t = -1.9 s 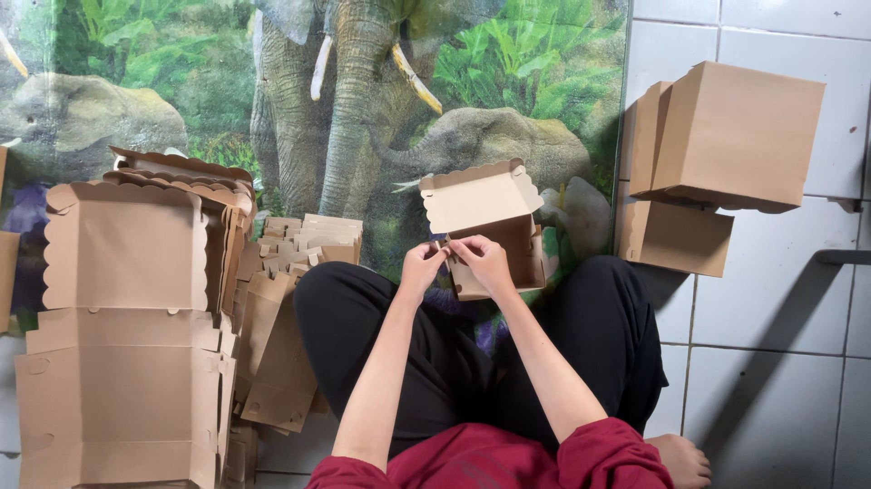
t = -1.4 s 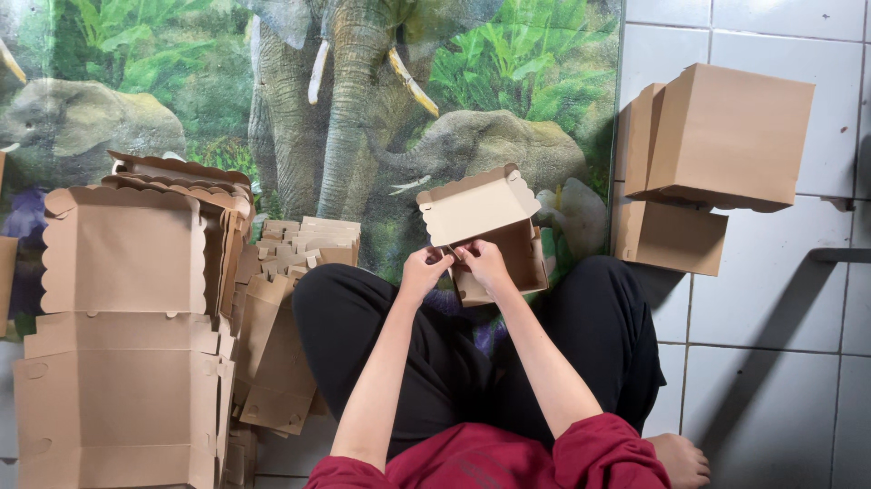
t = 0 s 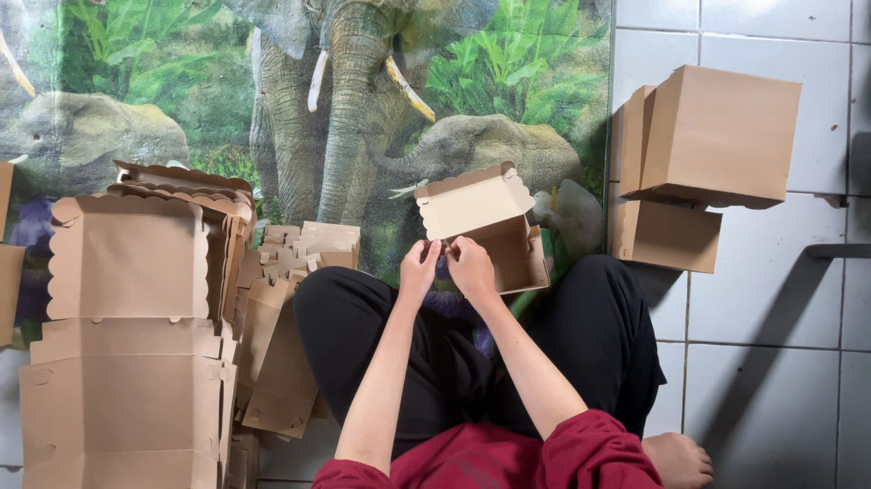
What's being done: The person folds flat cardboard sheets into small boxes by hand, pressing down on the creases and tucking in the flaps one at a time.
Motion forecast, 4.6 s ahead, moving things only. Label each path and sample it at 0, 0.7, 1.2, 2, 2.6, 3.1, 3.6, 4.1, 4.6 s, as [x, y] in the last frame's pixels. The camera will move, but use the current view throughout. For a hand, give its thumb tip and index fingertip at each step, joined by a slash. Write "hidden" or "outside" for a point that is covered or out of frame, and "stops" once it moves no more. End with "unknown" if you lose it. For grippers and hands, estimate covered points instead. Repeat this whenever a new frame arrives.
small brown cardboard box with scalloped lid: [483, 231] [484, 235] [485, 230] [476, 227] [482, 225] [482, 239] [475, 242] stops
left hand: [441, 240]/[442, 248] [445, 247]/[441, 266] [540, 234]/[528, 233] [513, 249]/[511, 248] [526, 255]/[525, 254] [516, 249]/[515, 252] [502, 252]/[497, 255] [484, 271]/[486, 255] [437, 266]/[410, 253]
right hand: [446, 252]/[452, 257] [539, 236]/[543, 232] [531, 236]/[533, 234] [514, 244]/[518, 247] [515, 246]/[518, 249] [513, 243]/[529, 256] [520, 253]/[526, 268] [517, 259]/[520, 273] [514, 259]/[519, 264]

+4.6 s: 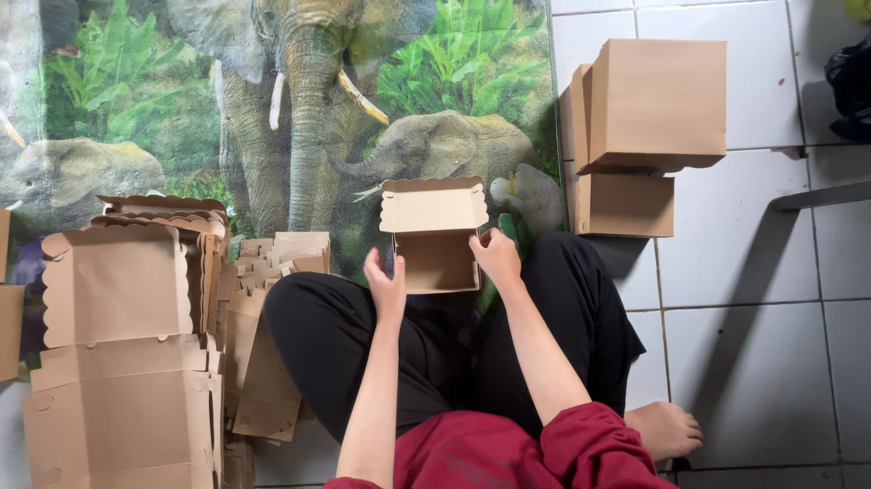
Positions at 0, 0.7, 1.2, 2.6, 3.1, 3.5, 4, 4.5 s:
small brown cardboard box with scalloped lid: [434, 235] [444, 239] [443, 242] [439, 224] [444, 252] [459, 246] [426, 229] [431, 227]
left hand: [399, 257]/[374, 249] [411, 276]/[402, 252] [407, 277]/[400, 255] [402, 276]/[405, 262] [379, 267]/[392, 261] [422, 271]/[423, 273] [434, 287]/[408, 281] [440, 296]/[432, 283]
right hand: [471, 242]/[479, 248] [484, 243]/[485, 237] [487, 248]/[486, 252] [474, 236]/[479, 219] [517, 247]/[496, 222] [456, 313]/[447, 318] [455, 303]/[453, 270] [446, 278]/[452, 270]

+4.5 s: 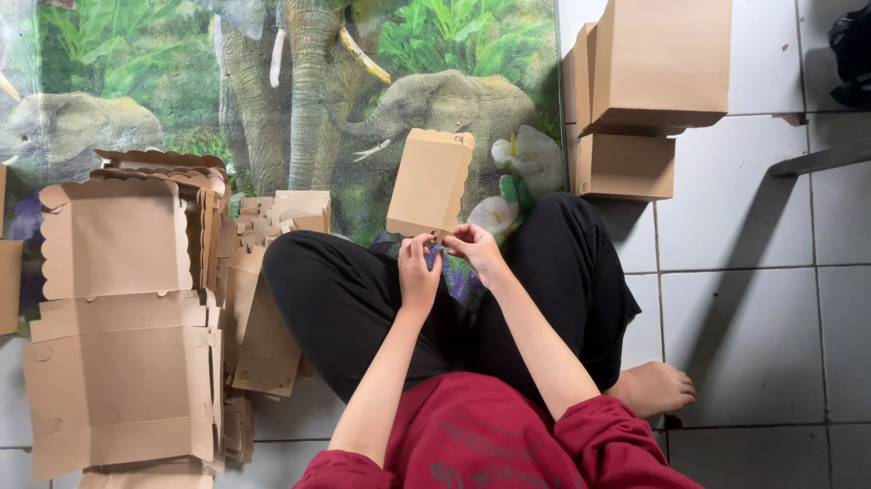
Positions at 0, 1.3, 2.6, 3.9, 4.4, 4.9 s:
small brown cardboard box with scalloped lid: [430, 185] [435, 175] [442, 173] [440, 174] [450, 180] [454, 206]
left hand: [439, 253]/[430, 238] [451, 229]/[446, 233] [454, 229]/[450, 229] [448, 230]/[446, 236] [447, 240]/[447, 242] [438, 250]/[436, 253]
right hand: [444, 237]/[451, 230] [458, 225]/[461, 222] [460, 225]/[461, 221] [457, 231]/[459, 226] [461, 241]/[459, 236] [454, 245]/[451, 241]

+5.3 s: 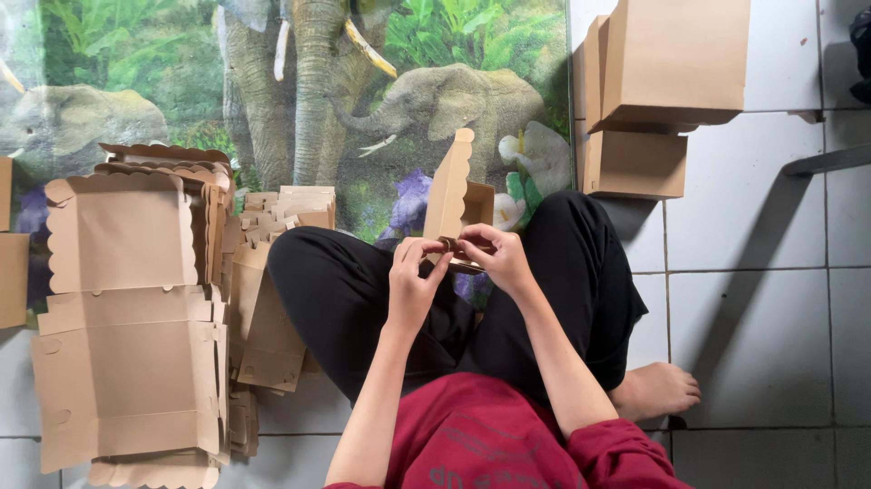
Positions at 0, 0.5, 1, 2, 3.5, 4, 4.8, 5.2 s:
small brown cardboard box with scalloped lid: [457, 204] [456, 208] [466, 223] [466, 216] [477, 213] [468, 217] [455, 208] [453, 224]
left hand: [448, 252]/[439, 248] [446, 256]/[434, 226] [449, 259]/[438, 233] [451, 248]/[430, 220] [458, 247]/[447, 213] [434, 240]/[425, 193] [392, 209]/[360, 189] [434, 223]/[436, 226]
right hand: [456, 246]/[455, 240] [448, 244]/[447, 243] [442, 246]/[442, 245] [453, 235]/[449, 243] [461, 240]/[477, 232] [483, 219]/[493, 208] [510, 180]/[514, 178] [498, 225]/[504, 225]

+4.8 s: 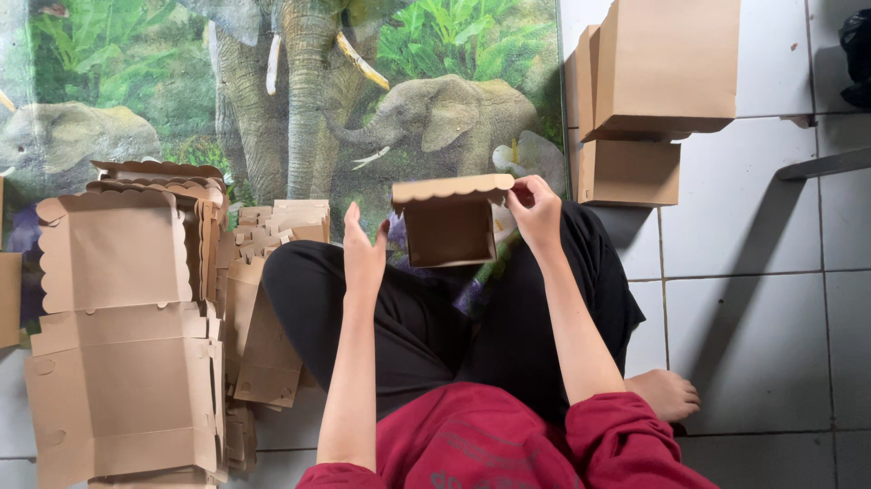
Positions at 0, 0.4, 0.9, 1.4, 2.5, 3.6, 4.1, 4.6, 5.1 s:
small brown cardboard box with scalloped lid: [450, 220] [448, 237] [437, 246] [437, 246] [438, 242] [437, 240] [434, 242] [440, 243] [441, 243]
left hand: [386, 223]/[354, 203] [429, 237]/[431, 239] [465, 246]/[462, 251] [456, 247]/[453, 250] [470, 246]/[465, 247] [467, 248]/[459, 250] [462, 248]/[456, 249] [468, 249]/[463, 249] [468, 250]/[465, 250]
right hand: [505, 191]/[509, 189] [493, 238]/[499, 237] [470, 255]/[478, 249] [479, 242]/[481, 242] [479, 238]/[485, 236] [476, 243]/[480, 241] stops

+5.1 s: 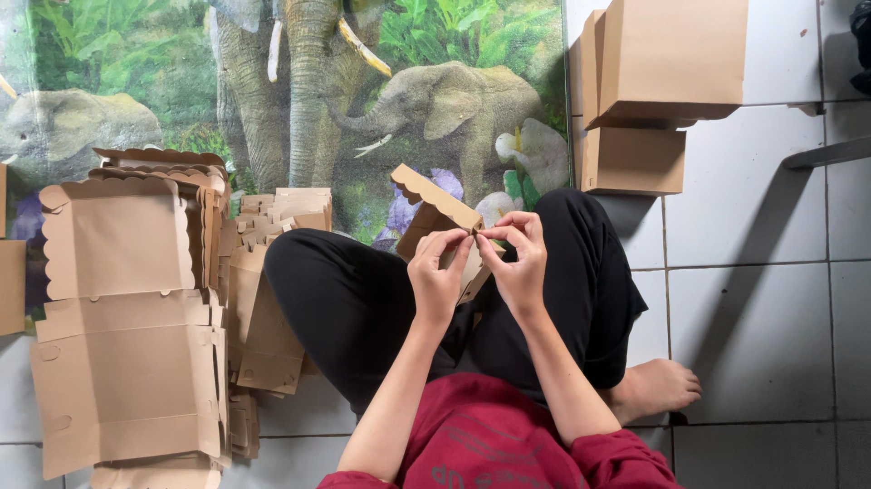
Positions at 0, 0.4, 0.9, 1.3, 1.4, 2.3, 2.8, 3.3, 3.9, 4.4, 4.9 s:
small brown cardboard box with scalloped lid: [442, 231] [433, 228] [453, 231] [471, 227] [472, 226] [475, 221] [485, 233] [474, 222] [451, 217] [456, 222] [458, 221]
left hand: [469, 237]/[466, 237] [457, 229]/[445, 221] [445, 224]/[448, 226] [455, 227]/[459, 233] [457, 225]/[463, 230] [459, 230]/[438, 233] [420, 248]/[421, 258] [449, 253]/[428, 226] [454, 245]/[435, 212] [469, 250]/[460, 220] [475, 248]/[465, 221]
right hand: [480, 235]/[483, 230] [469, 244]/[465, 230] [476, 243]/[474, 222] [467, 248]/[482, 207] [468, 247]/[484, 206] [455, 273]/[475, 214] [496, 249]/[532, 206] [508, 256]/[521, 219] [484, 273]/[474, 228] [486, 266]/[482, 225] [488, 257]/[482, 232]

